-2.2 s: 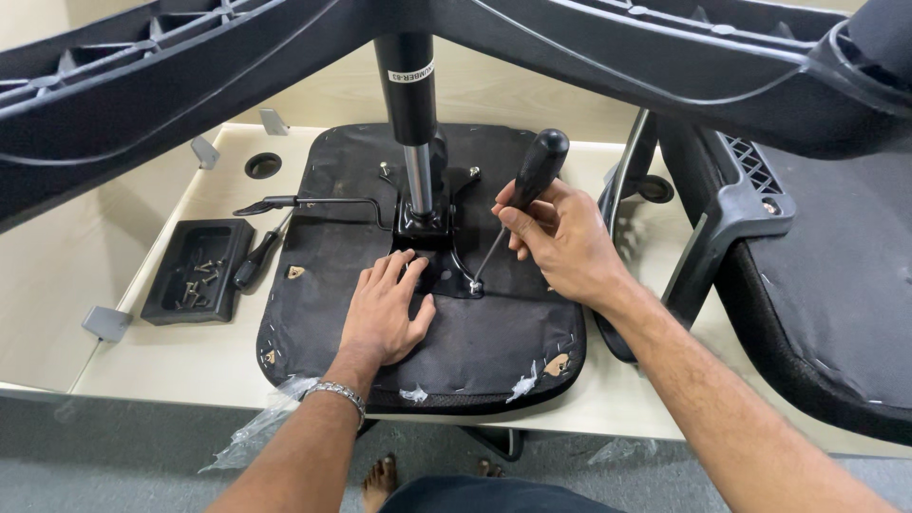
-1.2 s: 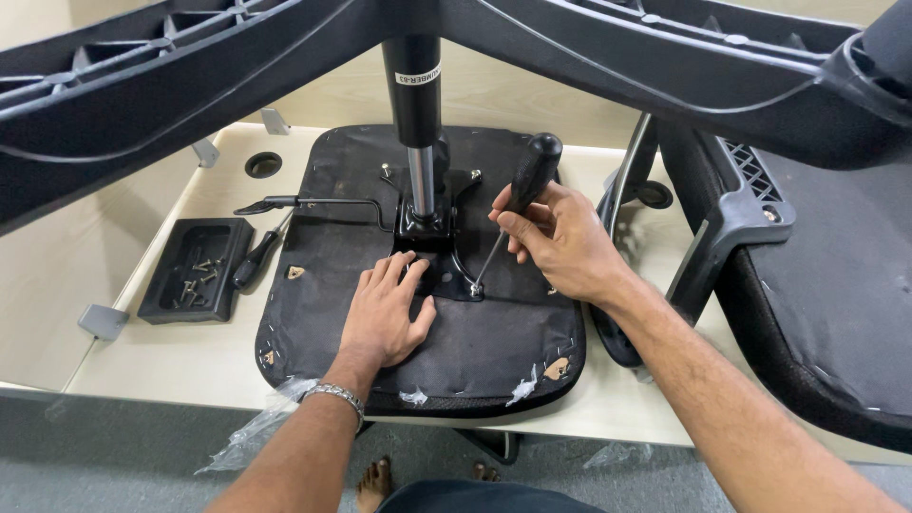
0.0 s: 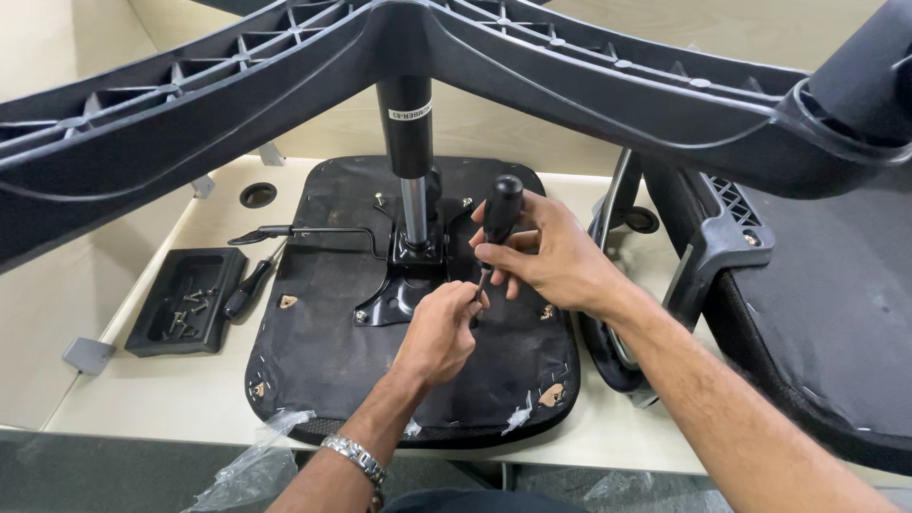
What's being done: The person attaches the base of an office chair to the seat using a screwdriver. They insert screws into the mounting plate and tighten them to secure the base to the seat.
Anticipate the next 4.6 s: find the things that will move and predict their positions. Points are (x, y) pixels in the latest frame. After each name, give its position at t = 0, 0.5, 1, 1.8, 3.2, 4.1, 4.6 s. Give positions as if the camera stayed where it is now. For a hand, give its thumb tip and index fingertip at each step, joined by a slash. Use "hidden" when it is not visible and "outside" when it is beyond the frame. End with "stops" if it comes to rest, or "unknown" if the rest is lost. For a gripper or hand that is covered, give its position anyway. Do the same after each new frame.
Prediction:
black-handled screwdriver: (494, 241) (504, 232) (497, 230) (490, 233) (496, 240) (475, 226) (460, 231)
left hand: (473, 308)/(479, 310) (464, 335)/(454, 307) (459, 345)/(448, 318) (458, 344)/(447, 324) (487, 287)/(484, 281) (501, 279)/(474, 228) (479, 208)/(459, 171)
right hand: (481, 252)/(479, 222) (489, 242)/(495, 233) (482, 238)/(488, 229) (473, 242)/(482, 233) (457, 250)/(476, 238) (467, 240)/(478, 205) (460, 316)/(469, 263)

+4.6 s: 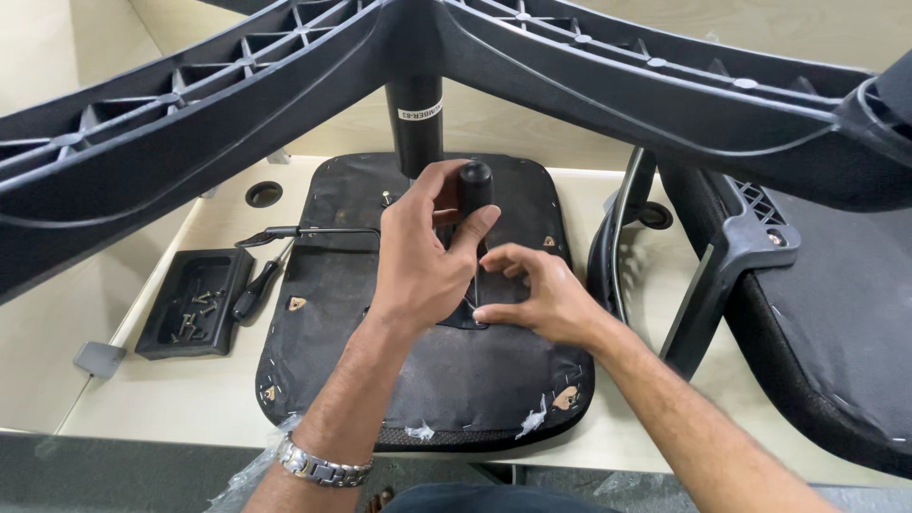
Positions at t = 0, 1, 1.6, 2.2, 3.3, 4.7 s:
black-handled screwdriver: (475, 232) (471, 239) (489, 243) stops
left hand: (494, 208)/(473, 171) (442, 152)/(488, 176) (526, 183)/(504, 191) (442, 149)/(503, 185) (515, 152)/(516, 195) (467, 141)/(513, 183)
right hand: (473, 318)/(482, 262) (485, 331)/(494, 312) stops

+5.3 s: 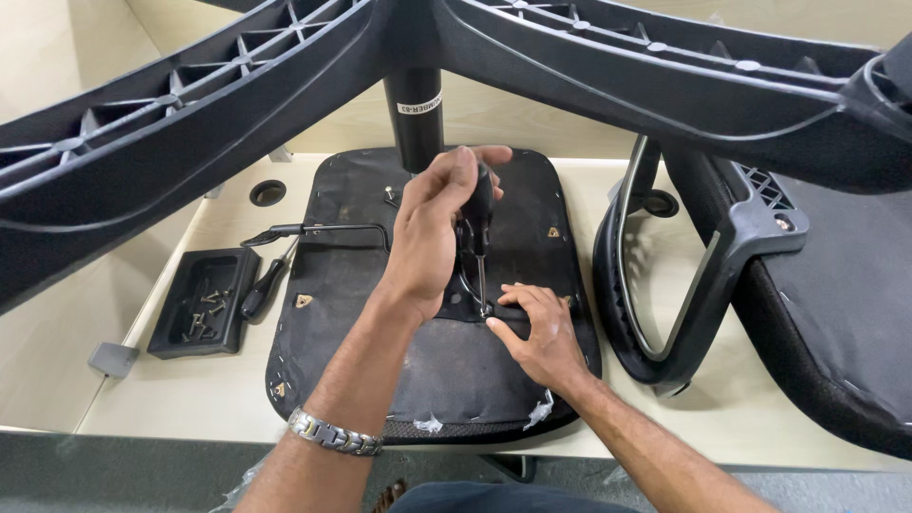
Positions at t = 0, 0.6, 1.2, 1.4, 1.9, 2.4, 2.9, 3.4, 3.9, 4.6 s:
left hand: (466, 148)/(507, 165) (507, 164)/(508, 185) (503, 163)/(502, 185) (472, 157)/(519, 174) (478, 151)/(515, 185) (497, 162)/(503, 193) (476, 156)/(500, 201) (470, 151)/(485, 163) (473, 142)/(480, 170) (491, 149)/(513, 163)

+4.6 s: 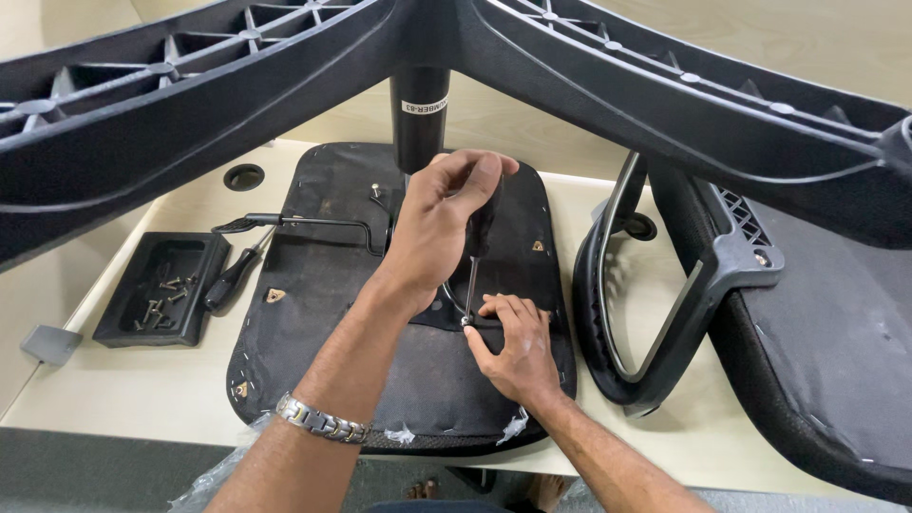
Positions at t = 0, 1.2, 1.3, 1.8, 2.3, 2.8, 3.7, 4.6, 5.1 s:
left hand: (497, 156)/(515, 171) (510, 165)/(482, 164) (505, 154)/(504, 158) (501, 150)/(487, 166) (495, 153)/(494, 171) (452, 136)/(510, 180) (483, 152)/(512, 180) (454, 144)/(505, 188) (491, 152)/(527, 193)
right hand: (471, 333)/(485, 314) (474, 361)/(493, 292) (475, 360)/(493, 292) (473, 357)/(493, 292) stops

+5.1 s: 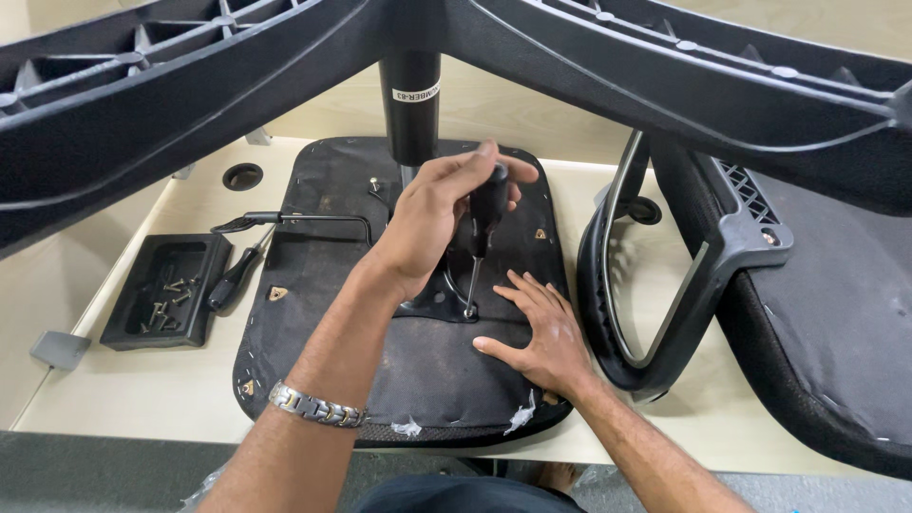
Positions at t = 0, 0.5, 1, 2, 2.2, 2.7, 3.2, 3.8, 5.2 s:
black-handled screwdriver: (480, 237) (475, 234) (460, 226) (465, 232) (470, 229) (461, 235) (469, 231) (482, 239) (485, 233)
left hand: (490, 144)/(528, 184) (517, 153)/(495, 178) (438, 123)/(481, 172) (484, 148)/(473, 168) (473, 137)/(496, 156) (478, 152)/(456, 166) (440, 146)/(494, 164) (465, 150)/(521, 194) (473, 137)/(505, 195)

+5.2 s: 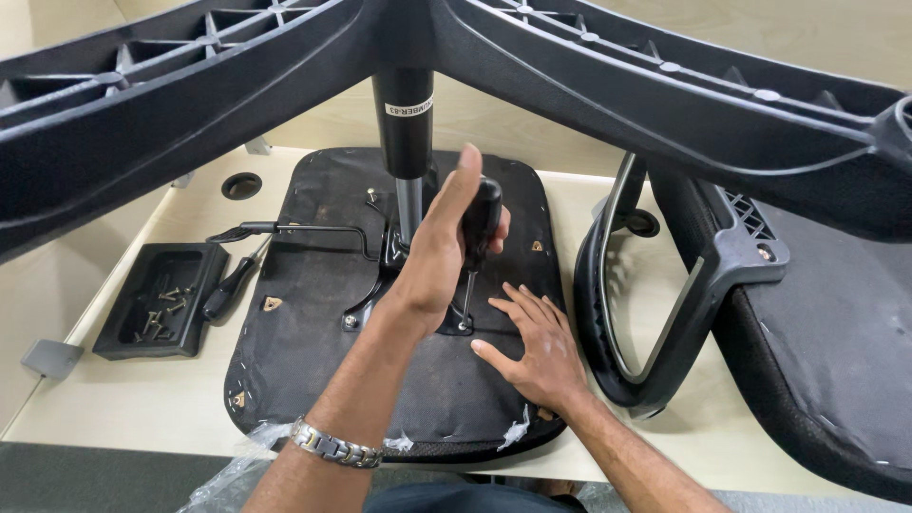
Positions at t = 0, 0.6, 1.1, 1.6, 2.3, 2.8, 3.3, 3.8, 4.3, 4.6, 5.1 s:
black-handled screwdriver: (476, 251) (466, 252) (468, 256) (460, 258) (461, 255) (463, 257) (462, 256) (473, 255) (468, 255) (460, 258) (496, 250)
left hand: (463, 156)/(496, 212) (485, 176)/(488, 193) (451, 168)/(505, 207) (487, 192)/(469, 201) (470, 181)/(465, 198) (437, 165)/(491, 197) (428, 159)/(484, 197) (473, 170)/(509, 191) (525, 197)/(463, 204) (520, 195)/(442, 213) (569, 210)/(523, 205)

